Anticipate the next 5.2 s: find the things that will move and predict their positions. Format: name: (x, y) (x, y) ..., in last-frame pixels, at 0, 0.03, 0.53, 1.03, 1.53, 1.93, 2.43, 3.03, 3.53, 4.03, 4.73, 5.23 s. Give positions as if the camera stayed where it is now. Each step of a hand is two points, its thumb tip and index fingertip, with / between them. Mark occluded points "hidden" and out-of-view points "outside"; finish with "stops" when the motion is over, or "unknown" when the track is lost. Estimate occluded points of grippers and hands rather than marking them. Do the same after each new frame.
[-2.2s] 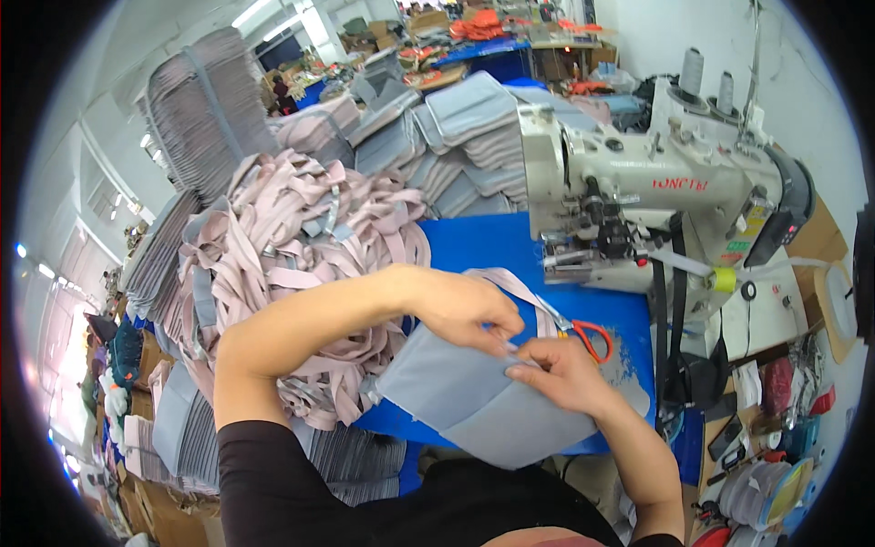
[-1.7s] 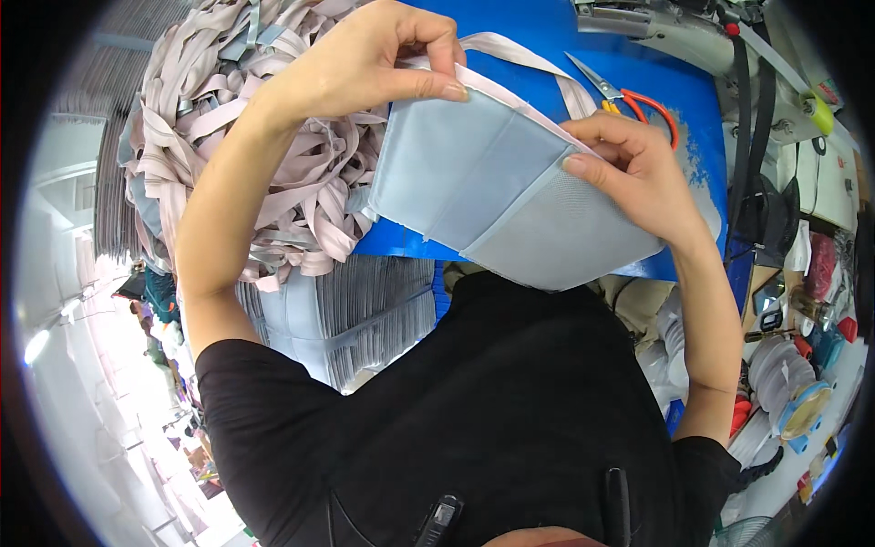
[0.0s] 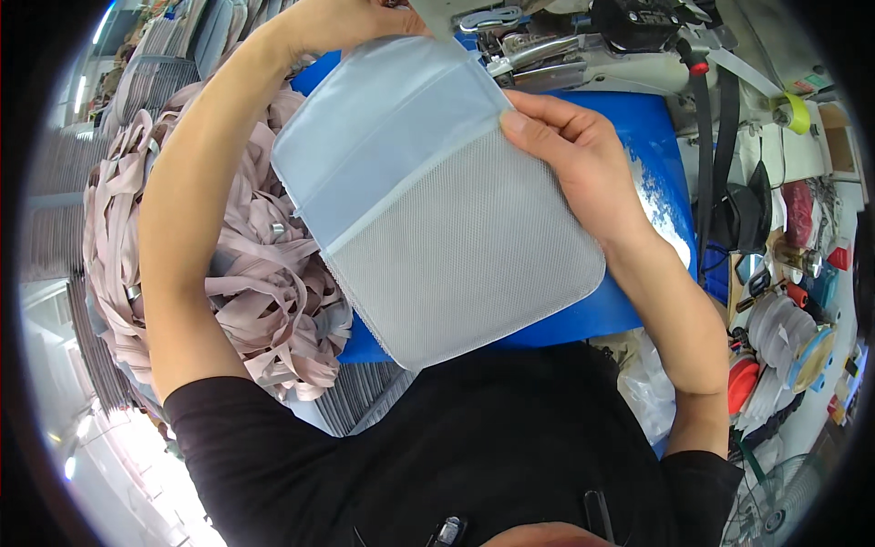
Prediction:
grey mesh-pocket panel with pink back and zipper strip: (431, 205) (430, 205) (424, 183) (378, 98) (433, 137) (428, 144) (439, 144) (381, 80) (435, 75) (395, 199) (417, 137) (465, 72)
left hand: (412, 37)/(436, 9) (412, 37)/(436, 8) (428, 18)/outside (509, 442)/(717, 463) unknown
right hand: (508, 122)/(490, 101) (508, 121)/(489, 100) (508, 93)/(495, 94) (512, 83)/(498, 89) (521, 90)/(504, 89) (531, 143)/(496, 123) (521, 171)/(492, 160) (513, 118)/(492, 107) (496, 102)/(478, 93) (497, 102)/(479, 94) (535, 143)/(507, 111) (505, 101)/(486, 88)

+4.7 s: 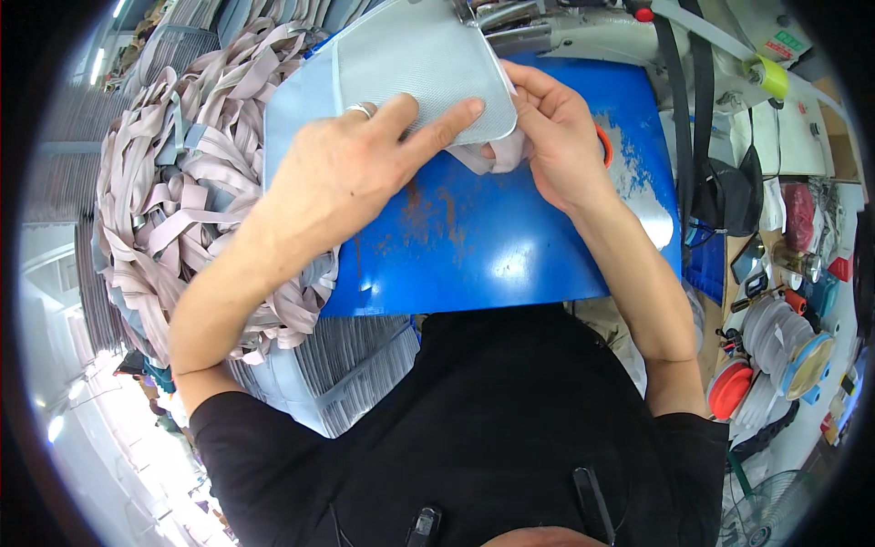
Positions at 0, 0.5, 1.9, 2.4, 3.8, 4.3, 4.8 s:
grey mesh-pocket panel with pink back and zipper strip: (396, 82) (442, 33) (434, 140) (391, 57) (412, 103) (425, 90) (398, 104)
left hand: (402, 154)/(477, 111) (373, 64)/(414, 30) (423, 243)/(490, 196) (376, 130)/(465, 81) (439, 175)/(465, 122) (439, 155)/(462, 119) (479, 163)/(512, 132)
right hand: (501, 91)/(481, 67) (478, 59)/(465, 51) (505, 113)/(483, 99) (493, 81)/(471, 67) (499, 181)/(483, 150) (494, 100)/(483, 37) (509, 133)/(492, 118)

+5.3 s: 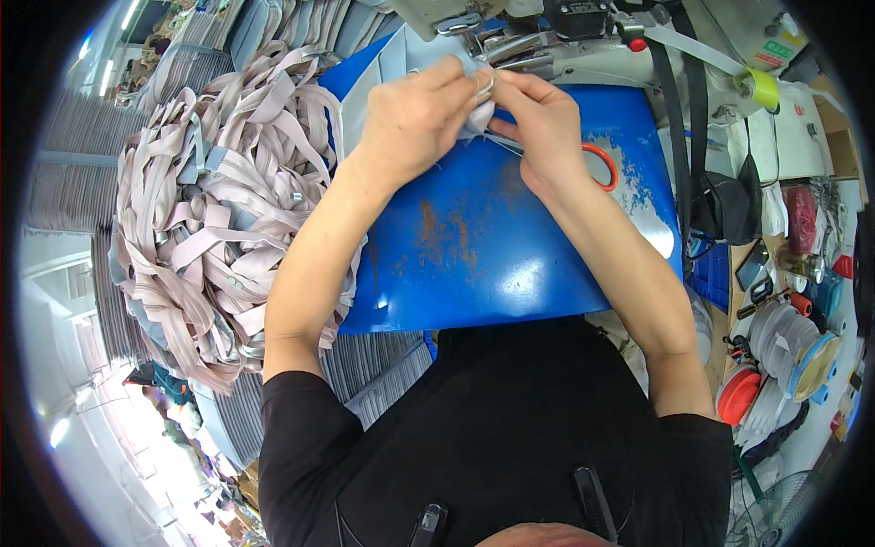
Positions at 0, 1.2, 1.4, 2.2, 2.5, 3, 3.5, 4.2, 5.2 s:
grey mesh-pocket panel with pink back and zipper strip: (396, 75) (392, 164) (399, 175) (472, 194) (471, 184) (462, 187) (443, 154) (435, 148) (404, 78)
left hand: (471, 98)/(495, 74) (425, 93)/(464, 65) (432, 94)/(463, 65) (490, 93)/(479, 76) (474, 117)/(482, 76) (466, 111)/(485, 76) (379, 173)/(358, 143) (352, 163)/(329, 126) (326, 90)/(322, 76)
right hand: (491, 80)/(483, 77) (482, 91)/(481, 83) (479, 86)/(481, 82) (498, 88)/(490, 91) (505, 137)/(498, 115) (503, 100)/(481, 91) (554, 71)/(530, 72) (525, 136)/(518, 107) unknown

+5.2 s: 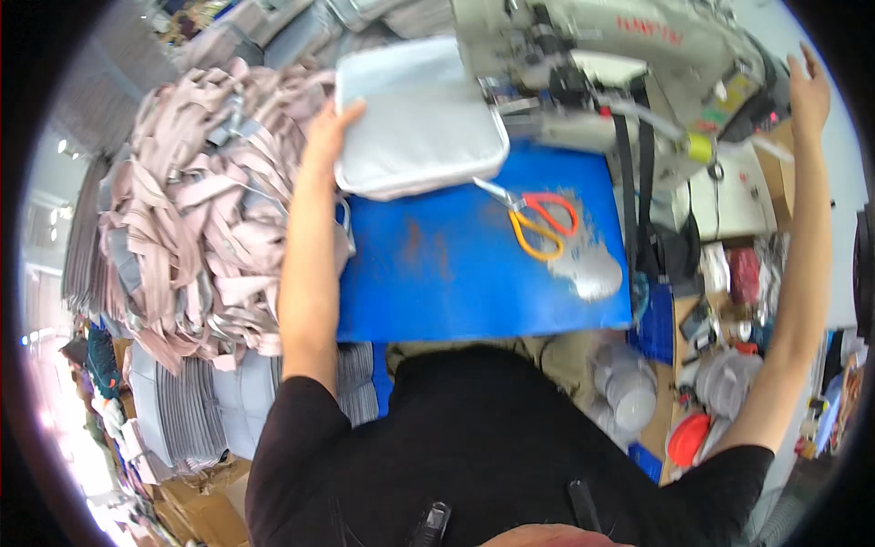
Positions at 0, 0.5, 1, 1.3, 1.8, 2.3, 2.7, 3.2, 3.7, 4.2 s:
grey mesh-pocket panel with pink back and zipper strip: (417, 120) (394, 172) (401, 177) (402, 179) (454, 267) (448, 280) (448, 280) (448, 280) (448, 280) hidden
scissors with red and yellow handles: (528, 213) (528, 213) (533, 225) (500, 199) (528, 211) (549, 221) (535, 212) stops
plain grey-blue fabric panel: hidden hidden hidden hidden hidden (151, 404) (115, 430) (451, 370) (433, 341) (436, 296)
left hand: (365, 105)/(359, 96) (360, 190)/(344, 173) (360, 188)/(354, 178) (361, 189)/(361, 181) (417, 331)/(438, 306) (162, 389)/(142, 388) (123, 447)/(115, 450) (441, 419)/(446, 372) (377, 261)/(383, 273) (373, 233)/(373, 229)

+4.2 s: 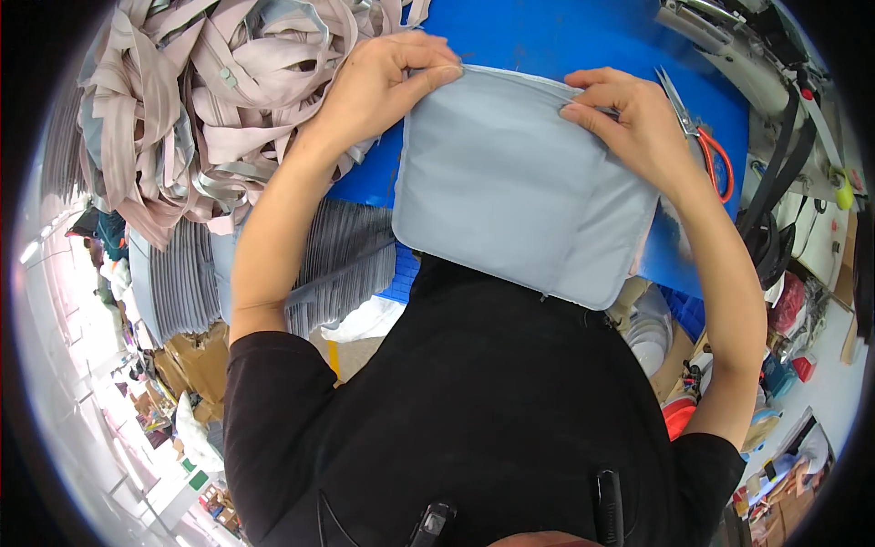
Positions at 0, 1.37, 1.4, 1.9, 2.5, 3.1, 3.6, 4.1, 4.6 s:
grey mesh-pocket panel with pink back and zipper strip: hidden (561, 121) (561, 121) (635, 300) (519, 227) (511, 168) (529, 125) (589, 79) (656, 33)
plain grey-blue fabric panel: (522, 185) (529, 218) (530, 218) (564, 184) (574, 48) (586, 22) (561, 4) outside outside
left hand: (451, 75)/(449, 70) (464, 121)/(453, 115) (464, 121)/(452, 115) (491, 9)/(479, 3) outside outside outside (651, 63)/(661, 33) (652, 42)/(670, 45)
right hand: (572, 113)/(574, 112) (631, 183)/(677, 187) (631, 183)/(677, 187) (661, 163)/(671, 142) (681, 44)/(659, 50) (686, 22)/(662, 27) (678, 23)/(661, 20) (676, 17)/(655, 23) (658, 53)/(654, 53)

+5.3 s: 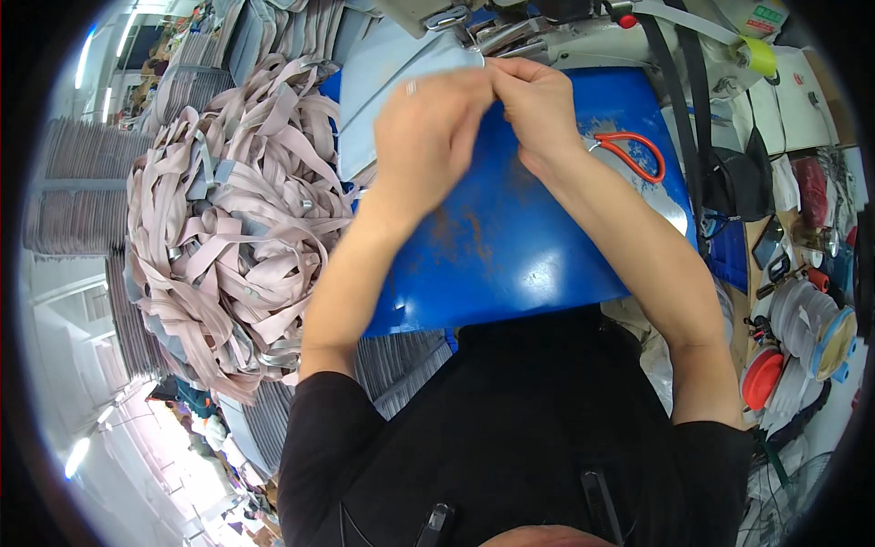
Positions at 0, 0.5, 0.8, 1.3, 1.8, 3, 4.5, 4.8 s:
grey mesh-pocket panel with pink back and zipper strip: (462, 116) (444, 124) (426, 123) hidden hidden (430, 155) (498, 174) (495, 180)
plain grey-blue fabric panel: (390, 75) (379, 66) (384, 64) hidden hidden (378, 73) (365, 133) (381, 151)
left hand: (486, 104)/(482, 99) (454, 87)/(448, 74) (407, 76)/(414, 84) (383, 69)/(382, 73) (391, 127)/(401, 116) (440, 94)/(427, 71) (457, 120)/(471, 77) (488, 103)/(477, 74)
right hand: (477, 67)/(475, 70) (474, 63)/(477, 69) (473, 64)/(473, 71) (444, 69)/(443, 73) (428, 55)/(434, 57) (470, 97)/(470, 83) (491, 94)/(486, 74) (487, 90)/(480, 71)

